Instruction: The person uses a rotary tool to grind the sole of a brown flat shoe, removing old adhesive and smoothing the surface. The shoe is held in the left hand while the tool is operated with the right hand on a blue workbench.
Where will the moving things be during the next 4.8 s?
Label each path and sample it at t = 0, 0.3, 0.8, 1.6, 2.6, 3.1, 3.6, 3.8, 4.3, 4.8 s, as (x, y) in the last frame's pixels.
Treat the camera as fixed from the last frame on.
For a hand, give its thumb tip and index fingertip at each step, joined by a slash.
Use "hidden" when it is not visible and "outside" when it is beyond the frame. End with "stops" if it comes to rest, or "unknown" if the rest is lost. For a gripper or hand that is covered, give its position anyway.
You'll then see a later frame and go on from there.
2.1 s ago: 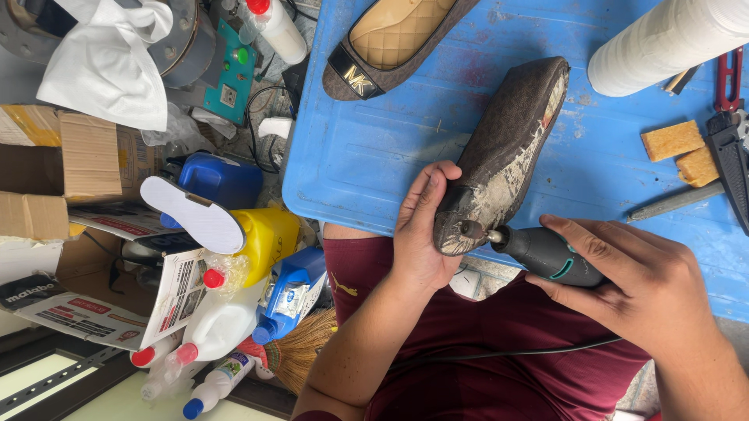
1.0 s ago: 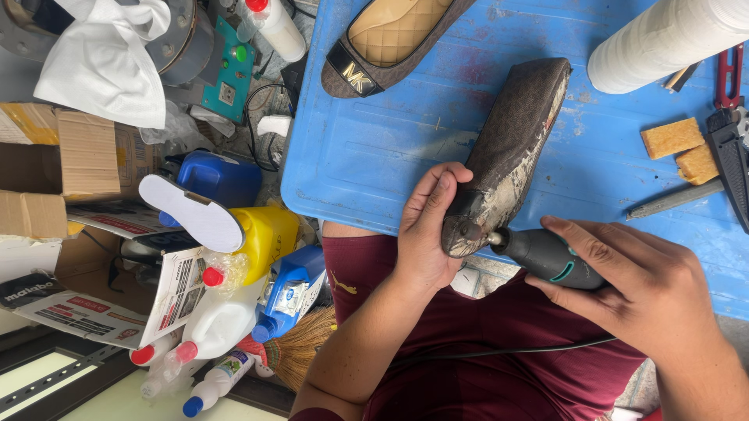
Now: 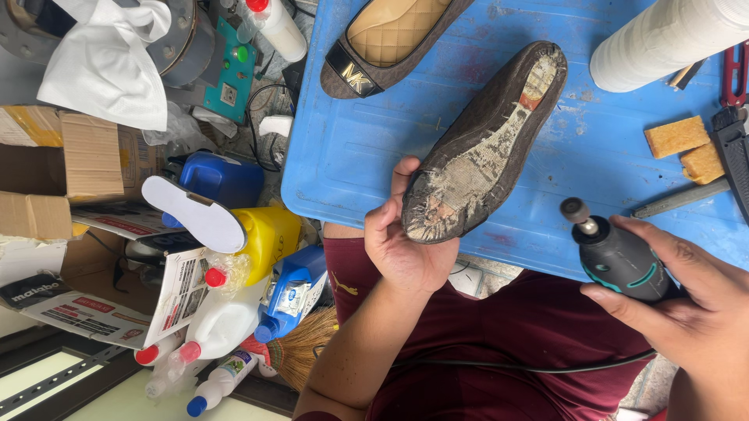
brown flat shoe with stripped sole: (487, 149) (486, 147) (482, 144) (489, 149) (503, 131) (494, 172) stops
teal and black rotary tool: (623, 262) (620, 264) (627, 279) (633, 283) (629, 280) (618, 279) (609, 227) (598, 227) (576, 240) (592, 225)
left hand: (385, 201)/(415, 159) (387, 213)/(414, 156) (438, 205)/(407, 165) (463, 226)/(420, 189) (526, 208)/(509, 139) (476, 241)/(465, 172) (487, 244)/(460, 167) (486, 246)/(457, 171) stops
right hand: (591, 286)/(629, 222) (602, 294)/(618, 227) (651, 302)/(598, 244) (657, 311)/(604, 247) (657, 304)/(598, 243) (623, 287)/(593, 242) (586, 257)/(605, 188) (573, 254)/(595, 189) (560, 272)/(574, 205) (573, 252)/(596, 184)

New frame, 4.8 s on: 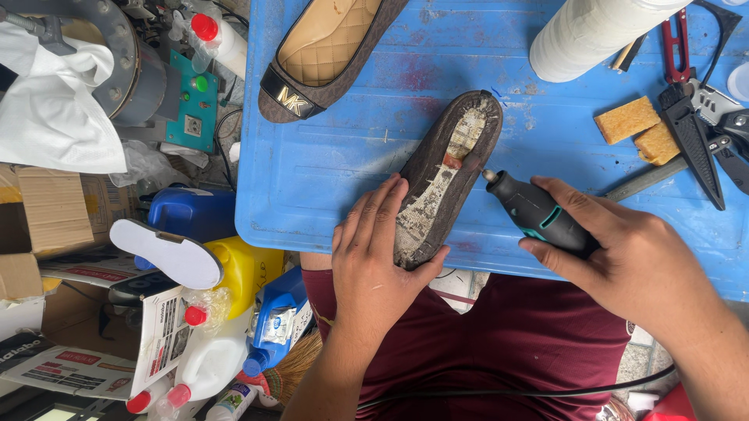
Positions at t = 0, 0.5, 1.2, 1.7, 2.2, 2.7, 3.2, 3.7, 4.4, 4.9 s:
brown flat shoe with stripped sole: (444, 180) (444, 179) (442, 179) (444, 180) (444, 180) (444, 180) (444, 180) (442, 182) (444, 164) (441, 169)
teal and black rotary tool: (544, 219) (552, 213) (553, 217) (545, 224) (543, 212) (535, 221) (529, 230) (530, 231) (599, 232) (567, 219)
left hand: (445, 251)/(400, 183) (445, 250)/(398, 182) (445, 251)/(396, 182) (447, 250)/(399, 183) (447, 252)/(398, 183) (449, 250)/(399, 183) (449, 251)/(400, 184) (451, 252)/(402, 181) (437, 234)/(387, 155) (422, 229)/(391, 161)
right hand: (530, 249)/(542, 176) (538, 245)/(548, 175) (545, 250)/(547, 177) (536, 256)/(543, 184) (526, 243)/(541, 172) (519, 249)/(532, 182) (516, 260)/(526, 191) (517, 257)/(528, 188) (571, 253)/(575, 195) (545, 244)/(564, 184)

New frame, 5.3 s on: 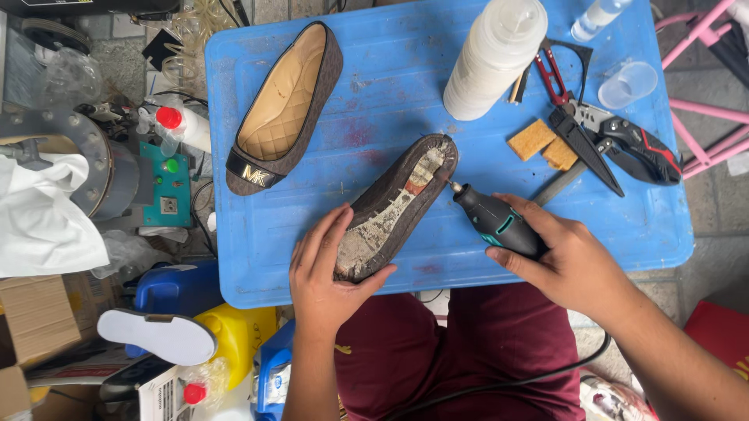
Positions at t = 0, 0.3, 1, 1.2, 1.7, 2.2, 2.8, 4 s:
left hand: (392, 263)/(347, 210) (392, 264)/(344, 208) (392, 266)/(340, 210) (394, 266)/(342, 212) (395, 268)/(343, 212) (395, 268)/(343, 212) (394, 269)/(342, 213) (415, 261)/(355, 214)

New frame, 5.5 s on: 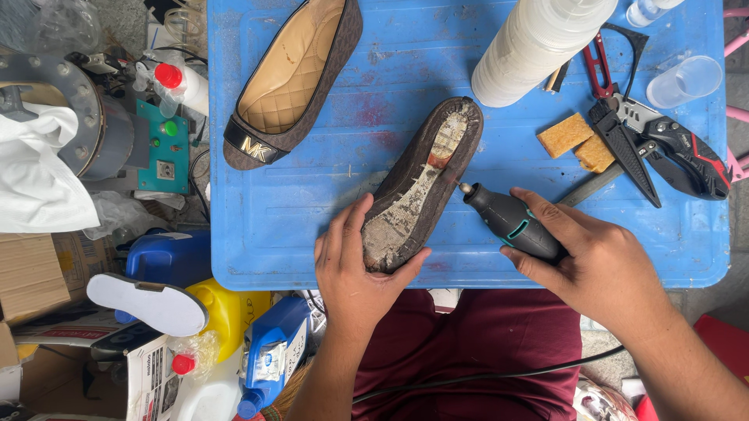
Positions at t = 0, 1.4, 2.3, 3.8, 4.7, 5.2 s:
teal and black rotary tool: (518, 226) (523, 222) (518, 230) (517, 232) (513, 238) (506, 251)
right hand: (510, 260)/(518, 191) (514, 257)/(521, 187) (505, 264)/(510, 192) (502, 264)/(509, 194) (505, 269)/(504, 200) (500, 281)/(495, 211)

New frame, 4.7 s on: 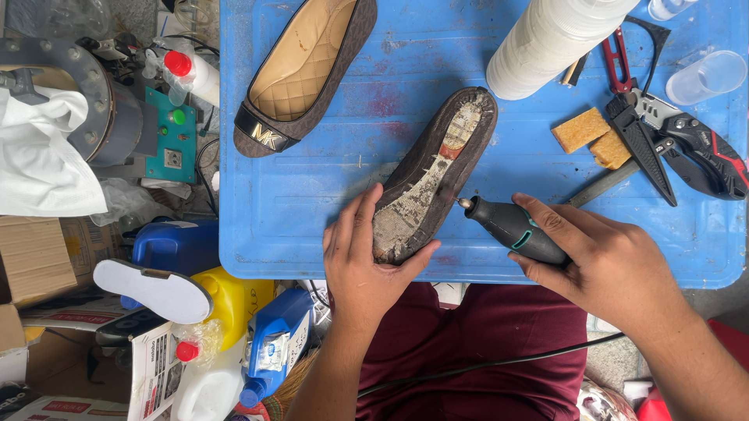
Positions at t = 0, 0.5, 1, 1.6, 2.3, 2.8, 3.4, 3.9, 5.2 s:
teal and black rotary tool: (527, 234) (518, 247) (514, 247) (513, 233) (507, 237) (494, 256) (495, 264) (517, 220) (508, 258)
right hand: (517, 265)/(519, 194) (511, 277)/(509, 205) (507, 282)/(509, 210) (510, 267)/(511, 194) (500, 266)/(508, 197) (499, 291)/(491, 217) (501, 300)/(493, 228) (517, 252)/(522, 183) (512, 290)/(501, 221)

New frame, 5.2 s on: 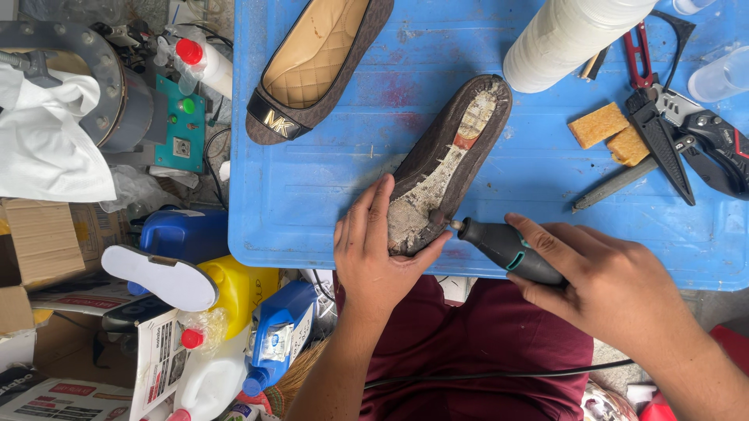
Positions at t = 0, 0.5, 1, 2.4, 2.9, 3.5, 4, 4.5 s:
teal and black rotary tool: (518, 254) (530, 236) (529, 239) (551, 236) (561, 234) (547, 198) (530, 212) (524, 220)
left hand: (447, 232)/(385, 177) (448, 234)/(386, 177) (448, 234)/(386, 177) (533, 307)/(513, 289) (447, 258)/(392, 214) (427, 237)/(379, 165) unknown
right hand: (522, 286)/(513, 216) (532, 271)/(531, 198) (531, 273)/(529, 203) (580, 251)/(516, 208) (551, 242)/(531, 200) (522, 231)/(543, 167) (515, 244)/(533, 186) (505, 251)/(527, 193)

